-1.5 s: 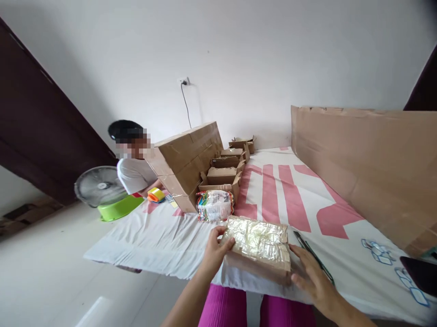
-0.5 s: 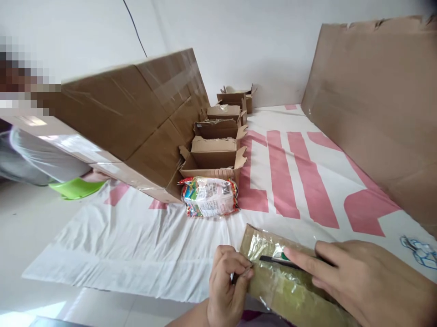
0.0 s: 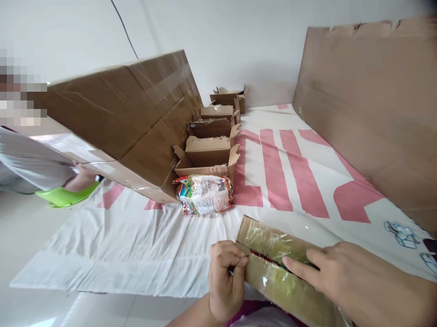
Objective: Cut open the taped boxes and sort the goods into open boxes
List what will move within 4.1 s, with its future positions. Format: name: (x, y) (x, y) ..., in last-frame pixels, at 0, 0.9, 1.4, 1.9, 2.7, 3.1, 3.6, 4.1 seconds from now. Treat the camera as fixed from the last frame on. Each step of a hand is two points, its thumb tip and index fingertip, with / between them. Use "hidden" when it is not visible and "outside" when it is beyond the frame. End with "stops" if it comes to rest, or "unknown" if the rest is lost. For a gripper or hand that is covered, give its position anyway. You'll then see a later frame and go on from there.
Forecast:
small taped cardboard box: (283, 271) (299, 280) (296, 274) (292, 291) (284, 266) (284, 266) (281, 265) (280, 265)
green utility knife: (300, 267) (329, 226) (375, 292) hidden hidden outside stops
red snack packet: hidden (282, 264) (282, 264) (282, 264) (282, 264) (282, 264) (268, 256) (266, 254)
left hand: (239, 257)/(240, 266) (263, 289)/(276, 282) (258, 292)/(269, 266) (241, 259)/(237, 259) (245, 254)/(230, 224) (255, 293)/(241, 226) (252, 295)/(233, 230) (247, 286)/(237, 261)
right hand: (326, 272)/(286, 258) (330, 225)/(324, 216) (343, 277)/(332, 273) (313, 257)/(299, 234) (317, 245)/(310, 216) (325, 243)/(318, 214) (292, 265)/(283, 243) (291, 263)/(286, 254)

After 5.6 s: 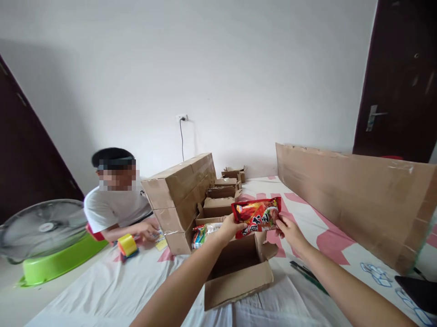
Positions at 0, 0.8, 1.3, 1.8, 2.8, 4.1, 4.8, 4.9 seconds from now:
small taped cardboard box: (238, 271) (231, 257) (222, 262) (231, 260) (237, 254) (266, 258) (271, 262) (270, 262)
red snack packet: (257, 216) (300, 236) (294, 294) (263, 311) (277, 293) (299, 282) stops
small blue-edged white label: hidden hidden hidden hidden (230, 254) (272, 267) (275, 271) (274, 271)
left hand: (251, 221)/(247, 215) (255, 290)/(255, 253) (201, 292)/(209, 263) (256, 307)/(256, 273) (238, 291)/(223, 255) (275, 311)/(256, 262) (277, 311)/(261, 265) (276, 309)/(261, 265)
right hand: (273, 217)/(272, 219) (316, 243)/(310, 248) (314, 285)/(300, 286) (274, 304)/(264, 293) (285, 288)/(277, 278) (273, 267)/(269, 267) (279, 266)/(276, 274) (281, 268)/(278, 277)

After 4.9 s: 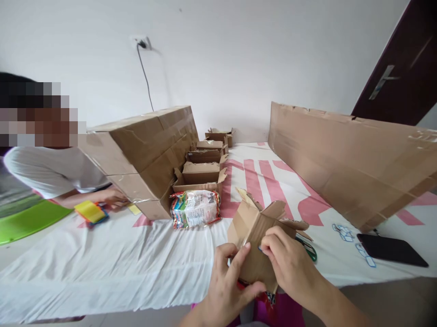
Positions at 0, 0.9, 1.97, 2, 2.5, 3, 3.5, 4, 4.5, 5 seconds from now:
small taped cardboard box: (259, 242) (258, 243) (262, 246) (262, 246) (262, 247) (262, 250) (252, 246) (230, 238) (228, 242) (198, 239)
small blue-edged white label: (262, 247) (366, 241) (370, 261) (370, 261) (373, 254) (367, 257) (367, 252) hidden hidden hidden
left hand: (261, 285)/(248, 244) (251, 271)/(245, 246) (251, 272)/(248, 248) (251, 272)/(248, 248) (251, 275)/(249, 250) (251, 277)/(248, 253) (240, 270)/(234, 246) (223, 269)/(211, 242) (205, 278)/(188, 246) (179, 268)/(166, 254)
right hand: (271, 246)/(267, 256) (359, 236)/(362, 239) (368, 253)/(372, 253) (368, 254)/(371, 253) (367, 249)/(371, 250) (362, 250)/(365, 251) (363, 249)/(368, 250) (366, 251)/(374, 252) (316, 246)/(318, 243) (236, 279)/(226, 249)

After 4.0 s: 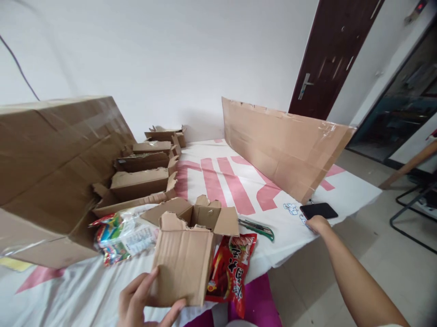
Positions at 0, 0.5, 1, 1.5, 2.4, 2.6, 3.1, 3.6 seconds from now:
small taped cardboard box: (188, 253) (188, 256) (148, 267) (113, 273) (101, 276) stops
red snack packet: (232, 271) (232, 271) (232, 271) (227, 275) (217, 181) (217, 189) (217, 296) hidden
left hand: (178, 294)/(158, 268) (158, 314)/(128, 285) (116, 320)/(90, 310) (116, 324)/outside (206, 191)/(198, 188) (207, 192)/(202, 191) (205, 309)/(206, 280) unknown
right hand: (307, 218)/(312, 217) (273, 228)/(274, 225) (198, 296)/(183, 267) (232, 247)/(229, 232) (233, 183)/(237, 174) (232, 187)/(233, 181) (248, 268)/(248, 258) (226, 270)/(225, 272)

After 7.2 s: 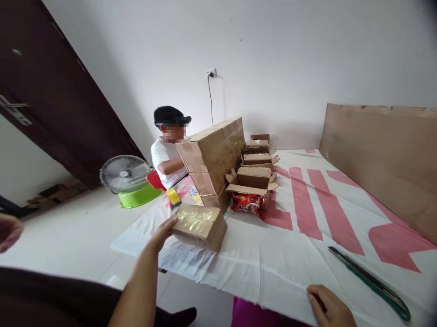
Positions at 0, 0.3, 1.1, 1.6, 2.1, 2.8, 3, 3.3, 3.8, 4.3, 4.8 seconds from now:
green utility knife: (369, 281) (369, 281) (369, 281) (357, 266) (315, 251) (286, 247) (285, 246) (285, 247) (298, 250) (342, 254) (361, 247)
small taped cardboard box: hidden (257, 242) (295, 258) (296, 258) (298, 264) (290, 263) (290, 262) (290, 261) (295, 262) (298, 266) (298, 265)
right hand: (309, 296)/(306, 293) (304, 287)/(304, 265) (350, 290)/(339, 269) (372, 283)/(366, 269) (333, 261)/(322, 243) (302, 247)/(284, 241) (301, 246)/(284, 240) (303, 249)/(285, 243) (327, 255)/(301, 247) (377, 266)/(345, 251) (366, 259)/(363, 241)

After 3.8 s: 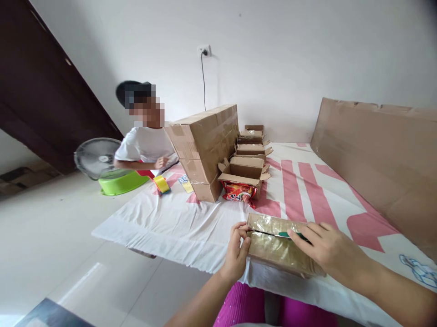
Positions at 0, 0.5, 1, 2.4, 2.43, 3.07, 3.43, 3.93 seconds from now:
green utility knife: (287, 235) (326, 238) (341, 232) (350, 269) (350, 269) hidden hidden hidden
small taped cardboard box: (283, 246) (286, 249) (286, 248) (281, 250) (282, 250) (277, 243) (298, 240) (295, 239)
left hand: (247, 236)/(248, 242) (251, 276)/(254, 273) (260, 258)/(274, 257) (260, 267)/(273, 259) (260, 267)/(273, 259) (258, 263)/(235, 234) (270, 290)/(272, 272) (260, 230)/(256, 222)
right hand: (313, 239)/(290, 233) (355, 248)/(328, 236) (345, 242)/(344, 227) (278, 266)/(280, 243) (281, 262)/(283, 240) (299, 271)/(300, 231) (328, 272)/(323, 260) (319, 265)/(327, 268)

